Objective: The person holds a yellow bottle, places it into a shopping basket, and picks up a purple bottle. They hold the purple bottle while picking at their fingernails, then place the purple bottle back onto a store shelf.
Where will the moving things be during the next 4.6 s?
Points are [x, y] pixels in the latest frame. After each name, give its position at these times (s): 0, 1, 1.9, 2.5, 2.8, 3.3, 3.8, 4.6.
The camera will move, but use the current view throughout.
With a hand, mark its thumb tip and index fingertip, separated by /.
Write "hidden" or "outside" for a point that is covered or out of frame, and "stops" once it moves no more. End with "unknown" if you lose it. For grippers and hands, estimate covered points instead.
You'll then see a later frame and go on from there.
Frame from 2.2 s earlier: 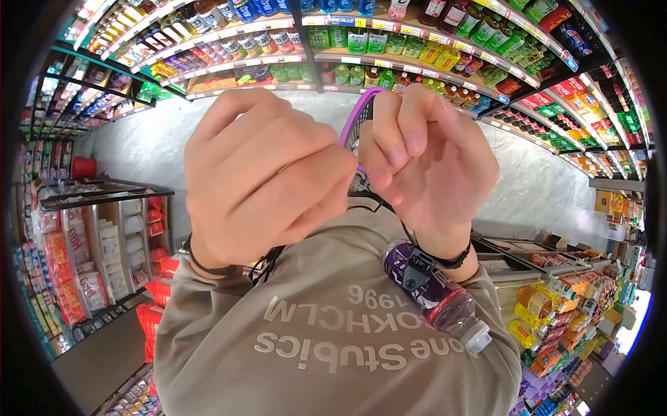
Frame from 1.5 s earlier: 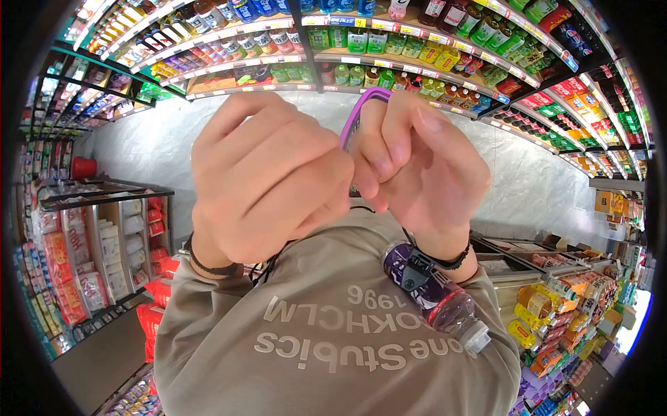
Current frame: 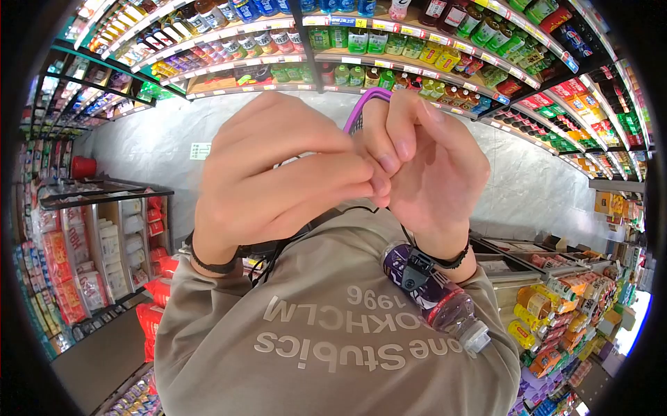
purple drink bottle: [434, 294] [435, 291] [459, 301] [460, 296] [446, 160] [436, 125] [404, 123] [390, 120]
left hand: [355, 181]/[354, 162] [341, 160]/[338, 155] [424, 309]/[454, 293] [439, 308]/[485, 283] [450, 208]/[459, 106] unknown
right hand: [436, 98]/[413, 154] [433, 101]/[409, 148] [432, 75]/[424, 104] [476, 90]/[460, 106] [451, 220]/[418, 152] [438, 176]/[413, 125] [403, 168]/[392, 130] [384, 162]/[379, 124]

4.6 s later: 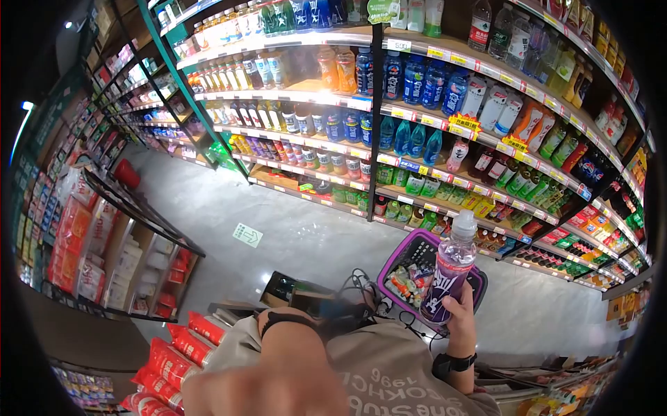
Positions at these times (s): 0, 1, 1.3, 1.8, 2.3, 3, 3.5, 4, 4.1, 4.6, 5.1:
purple drink bottle: [450, 272] [438, 272] [435, 275] [444, 266] [397, 251] [406, 255] [420, 260] [424, 262] [424, 263] [423, 264] [414, 259]
left hand: outside outside outside/[234, 390] [355, 261]/[356, 275] [391, 268]/[388, 245] [393, 292]/[394, 248] [408, 297]/[409, 259] [410, 304]/[411, 258] [411, 304]/[412, 259] [408, 303]/[414, 265] [399, 298]/[405, 256]
right hand: [443, 299]/[441, 273] [432, 297]/[431, 270] [428, 297]/[428, 271] [444, 287]/[436, 264] [483, 313]/[455, 288] [494, 323]/[525, 300] [507, 336]/[531, 332] [511, 339]/[523, 334] [514, 342]/[520, 333] [507, 339]/[518, 333] [485, 338]/[503, 334]

